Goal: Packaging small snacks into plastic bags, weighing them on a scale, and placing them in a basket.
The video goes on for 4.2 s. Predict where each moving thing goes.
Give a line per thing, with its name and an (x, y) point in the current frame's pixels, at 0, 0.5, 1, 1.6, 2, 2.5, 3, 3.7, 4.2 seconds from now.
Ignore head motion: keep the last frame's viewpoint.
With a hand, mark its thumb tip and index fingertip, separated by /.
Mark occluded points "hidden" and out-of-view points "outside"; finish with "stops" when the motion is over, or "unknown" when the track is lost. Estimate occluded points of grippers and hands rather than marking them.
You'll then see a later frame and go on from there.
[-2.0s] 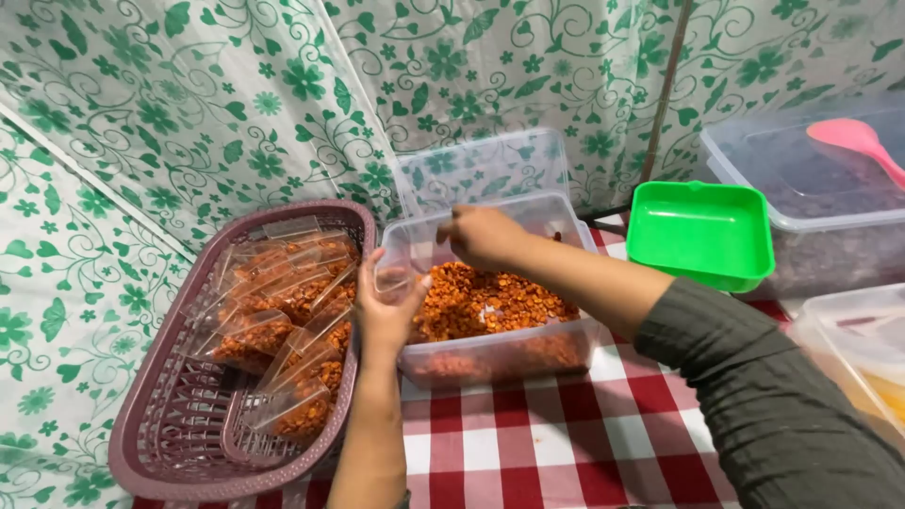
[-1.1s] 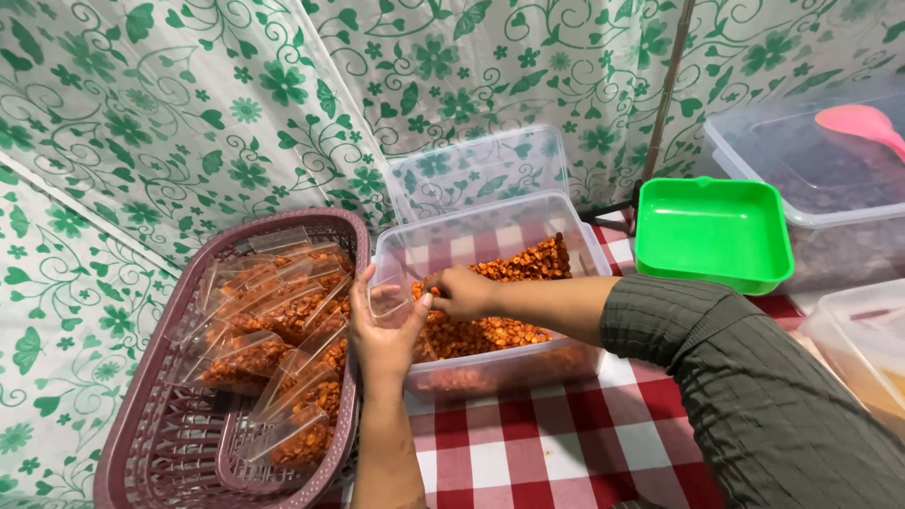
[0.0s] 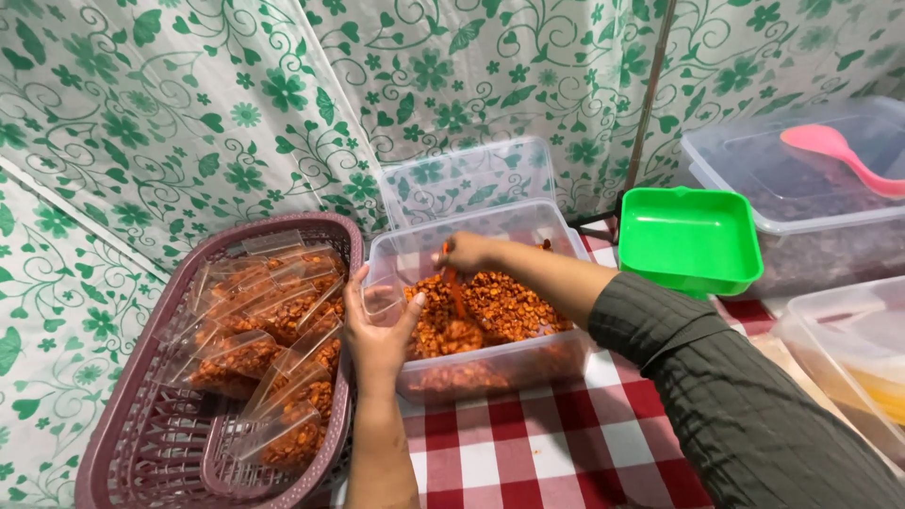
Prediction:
orange plastic spoon: (457, 297) (493, 213) (477, 241) (458, 271) (456, 283) (454, 296) (498, 194) (438, 219) (448, 299)
clear zip bag of orange snacks: (383, 305) (418, 293) (463, 285) (386, 312) (384, 308) (383, 308) (422, 305) (436, 314) (384, 315)
left hand: (422, 298)/(365, 269) (460, 295)/(407, 253) (502, 280)/(455, 240) (418, 297)/(361, 263) (417, 299)/(359, 266) (418, 298)/(361, 266) (456, 290)/(413, 248) (450, 274)/(426, 240) (414, 305)/(359, 269)
right hand: (433, 262)/(439, 270) (493, 139)/(492, 148) (434, 199)/(436, 195) (441, 251)/(451, 255) (422, 320)/(435, 318) (444, 249)/(445, 260) (509, 113)/(502, 128) (427, 298)/(415, 277) (435, 288)/(439, 283)

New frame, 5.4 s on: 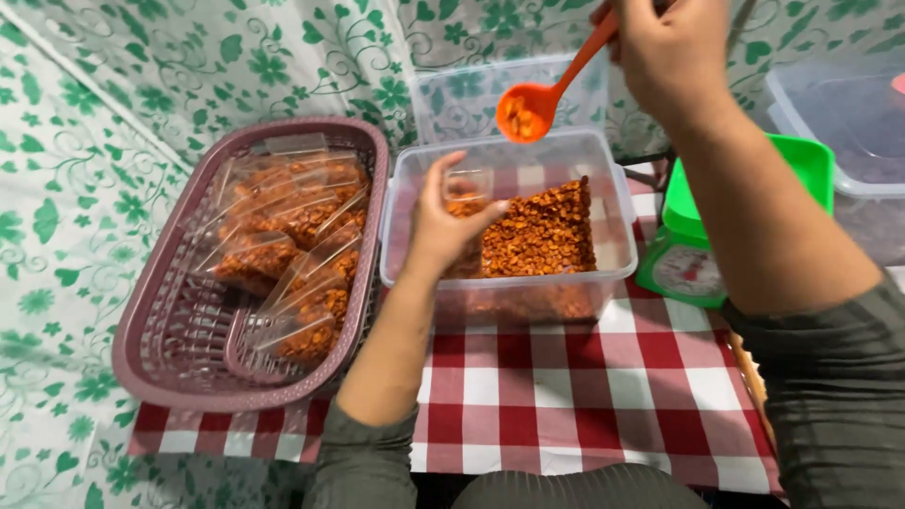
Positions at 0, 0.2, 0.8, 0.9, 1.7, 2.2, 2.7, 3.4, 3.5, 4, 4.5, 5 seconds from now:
orange plastic spoon: (560, 86) (535, 81) (553, 80) (556, 80) (584, 79) (555, 159) (575, 286) hidden hidden hidden hidden (565, 300)
clear zip bag of orange snacks: (465, 215) (482, 216) (416, 226) (420, 228) (470, 229) (454, 222) (429, 229) (428, 229) (428, 228) (426, 228) (432, 220) (608, 169)
left hand: (505, 206)/(464, 157) (521, 196)/(484, 151) (449, 207)/(398, 170) (456, 212)/(401, 172) (512, 219)/(472, 169) (493, 218)/(445, 168) (467, 223)/(417, 181) (463, 224)/(414, 181) (464, 226)/(414, 182) (463, 226)/(413, 182) (473, 219)/(416, 168) (646, 205)/(521, 78)
right hand: outside/(600, 24) outside/(567, 36) (486, 217)/(488, 218) (477, 248)/(483, 248) outside/(581, 7) (547, 177)/(545, 183) (548, 261)/(556, 263) (578, 281)/(568, 285) (578, 283)/(569, 284) (584, 268)/(566, 281) (555, 223)/(539, 193) (607, 193)/(631, 100)

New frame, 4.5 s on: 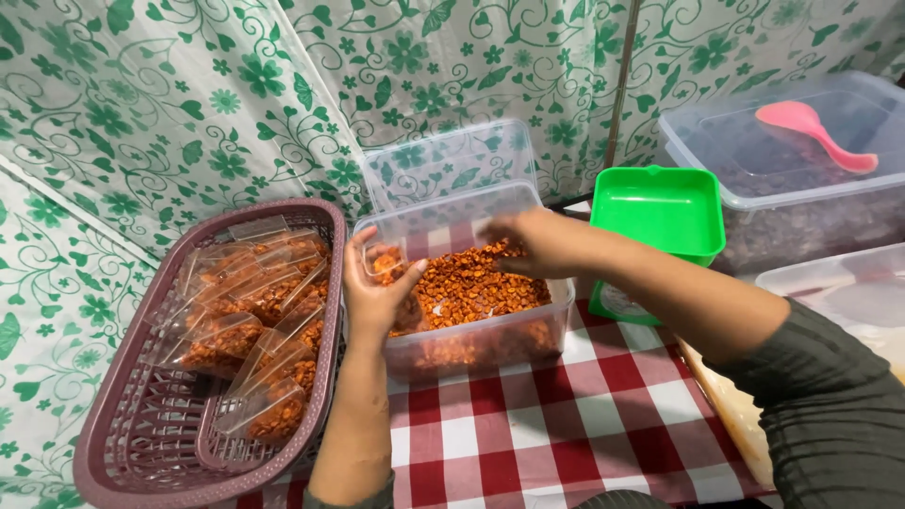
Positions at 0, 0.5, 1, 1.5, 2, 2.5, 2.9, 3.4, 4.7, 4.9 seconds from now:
clear zip bag of orange snacks: (392, 276) (526, 211) (667, 164) (666, 173) (665, 179) (665, 179) (665, 179) (685, 148) (590, 424) (589, 421)
left hand: (427, 269)/(370, 231) (554, 236)/(439, 148) (458, 327)/(403, 275) (482, 370)/(476, 362) (494, 371)/(497, 364) (501, 386)/(489, 382) (498, 392)/(481, 383) (498, 392)/(483, 382) (581, 414)/(582, 406) (578, 410)/(577, 403)
right hand: (500, 262)/(483, 238) (528, 231)/(531, 154) (670, 161)/(691, 115) (667, 172)/(695, 131) (718, 214)/(776, 163) (735, 183)/(799, 135) (667, 166)/(734, 106) (692, 130)/(721, 91) (593, 416)/(594, 400) (593, 409)/(593, 399)

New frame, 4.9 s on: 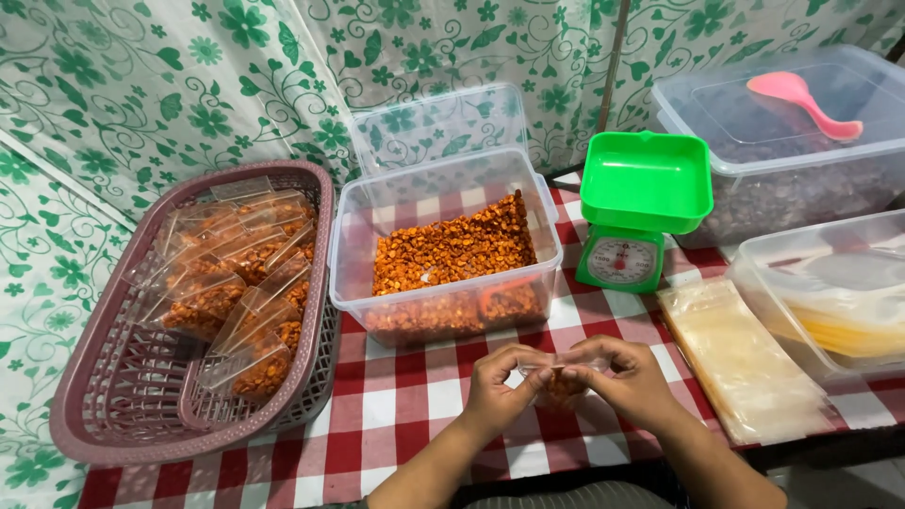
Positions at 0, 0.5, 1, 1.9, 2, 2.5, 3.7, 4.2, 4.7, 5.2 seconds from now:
left hand: (550, 372)/(550, 366) (555, 376)/(553, 370) (555, 383)/(553, 378) (559, 384)/(555, 377) (557, 382)/(555, 376) (541, 378)/(536, 374) (528, 377)/(523, 376) (527, 377)/(522, 376) (525, 376)/(521, 375) (517, 369)/(514, 369)
right hand: (565, 372)/(565, 363) (567, 383)/(568, 358) (566, 388)/(568, 368) (567, 389)/(575, 361) (570, 386)/(578, 355) (588, 381)/(597, 344) (598, 379)/(610, 352) (596, 378)/(617, 365) (596, 381)/(620, 375) (682, 329)/(684, 329)

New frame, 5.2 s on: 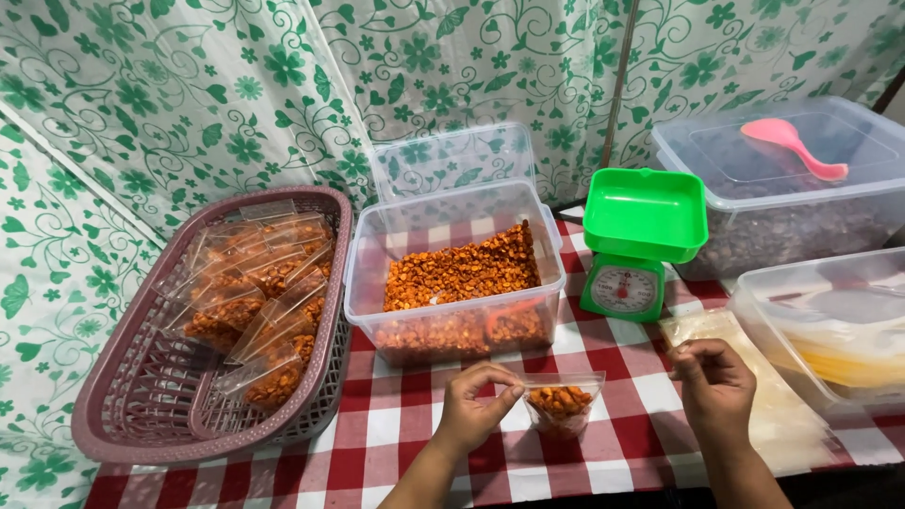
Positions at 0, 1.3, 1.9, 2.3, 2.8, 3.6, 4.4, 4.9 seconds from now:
left hand: (522, 388)/(518, 388) (527, 391)/(523, 388) (532, 396)/(527, 387) (535, 401)/(528, 388) (532, 397)/(529, 394) (531, 395)/(531, 391) stops
right hand: (682, 356)/(684, 357) (610, 385)/(609, 360) (602, 388)/(599, 363) (596, 390)/(594, 365) (583, 397)/(580, 370) (576, 399)/(575, 374) (575, 391)/(569, 382) (575, 391)/(572, 384)

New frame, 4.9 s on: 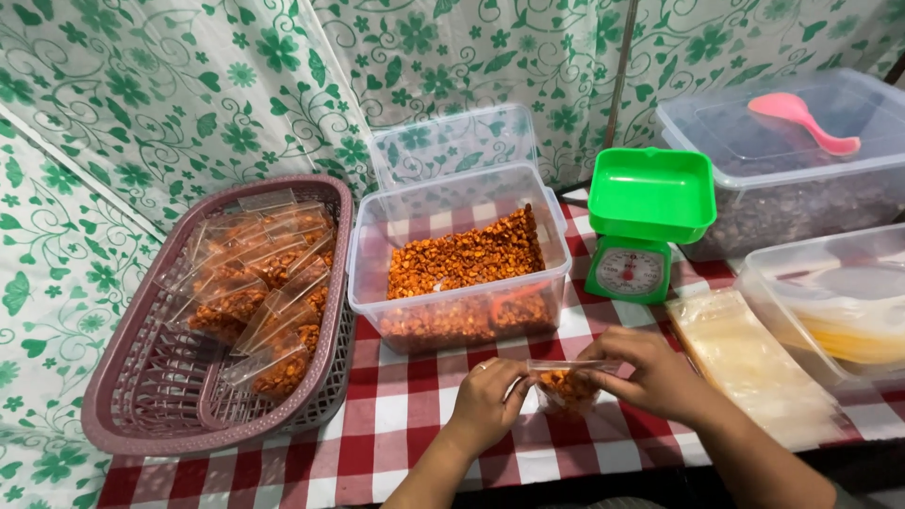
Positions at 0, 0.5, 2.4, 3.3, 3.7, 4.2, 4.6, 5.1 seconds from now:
clear zip bag of orange snacks: (568, 386) (569, 396) (228, 345) stops
empty clear plastic bag: hidden hidden hidden (723, 344) (725, 341) (737, 315) (701, 311) (646, 343)
left hand: (532, 379)/(532, 375) (398, 432)/(400, 417) (291, 487)/(285, 471) (537, 432)/(533, 422) (529, 428)/(527, 417) (523, 430)/(519, 419) (523, 432)/(521, 420) (527, 431)/(526, 404)
right hand: (581, 377)/(578, 370) (591, 378)/(584, 382) (391, 342)/(381, 322) (690, 373)/(688, 343) (728, 371)/(701, 331) (774, 350)/(745, 293) (732, 357)/(725, 315) (681, 383)/(672, 348)

